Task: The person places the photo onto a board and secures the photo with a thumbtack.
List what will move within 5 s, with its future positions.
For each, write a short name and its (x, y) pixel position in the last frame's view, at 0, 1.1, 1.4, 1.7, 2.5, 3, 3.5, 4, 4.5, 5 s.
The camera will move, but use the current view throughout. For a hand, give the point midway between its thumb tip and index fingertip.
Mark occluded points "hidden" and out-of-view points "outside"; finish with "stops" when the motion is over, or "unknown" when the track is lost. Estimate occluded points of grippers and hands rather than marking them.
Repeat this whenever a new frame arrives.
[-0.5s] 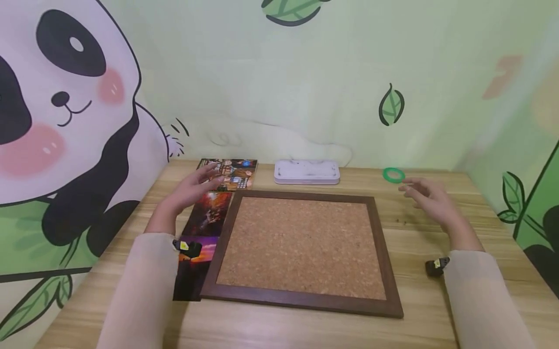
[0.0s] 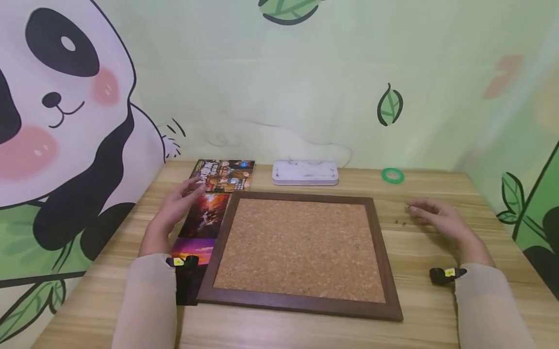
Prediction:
red autumn stream photo: (206, 215) (206, 216) (203, 215) (199, 203) (221, 189) (235, 204) (239, 207) (239, 207) (249, 216) (255, 222)
small metal thumbtack: (404, 224) (404, 224) (404, 224) (404, 224) (403, 224) (401, 225) (397, 223) (397, 221) (397, 205) (289, 186)
left hand: (205, 181) (202, 205) (199, 196) (195, 182) (208, 175) (224, 182) (229, 185) (228, 185) (240, 191) (247, 199)
right hand: (397, 204) (390, 220) (388, 220) (387, 220) (390, 219) (388, 219) (384, 218) (386, 216) (383, 201) (287, 188)

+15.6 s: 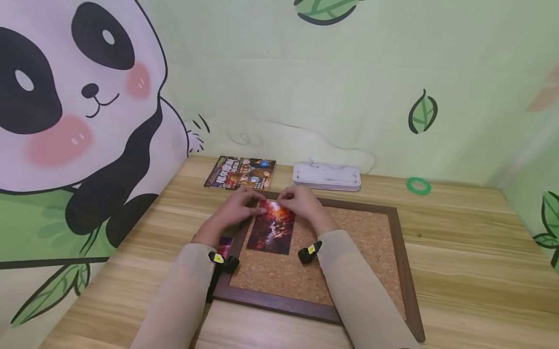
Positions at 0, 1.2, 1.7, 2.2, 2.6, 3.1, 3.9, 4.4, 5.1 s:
right hand: (276, 199) (276, 199) (276, 199) (276, 200) (276, 199) (275, 196) (293, 178) (328, 177) (377, 182)

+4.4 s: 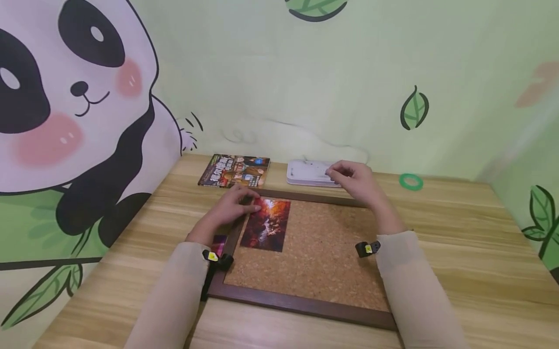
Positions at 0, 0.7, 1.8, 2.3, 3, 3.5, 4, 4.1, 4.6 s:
red autumn stream photo: (266, 224) (266, 224) (275, 234) stops
purple sunset photo: (218, 245) (218, 245) (218, 245) (211, 270) (205, 261) (236, 220) (336, 205) (326, 209) (321, 220)
left hand: (258, 200) (258, 199) (219, 206) (205, 237) (196, 226) (191, 190) (248, 181) (266, 183) (298, 194)
right hand: (321, 174) (370, 178) (404, 204) (402, 219) (401, 222) (405, 222) (398, 222) stops

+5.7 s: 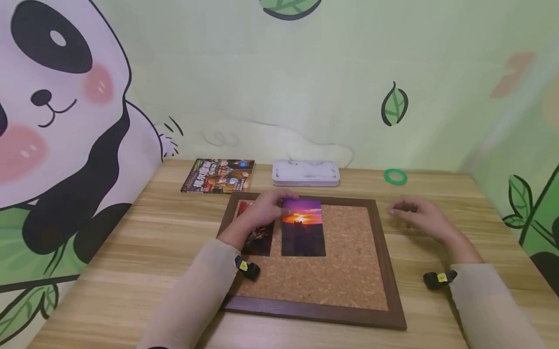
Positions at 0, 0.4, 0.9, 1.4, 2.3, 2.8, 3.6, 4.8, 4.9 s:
small metal thumbtack: (389, 211) (313, 203) (302, 208) stops
right hand: (375, 207) (309, 202) (297, 205) stops

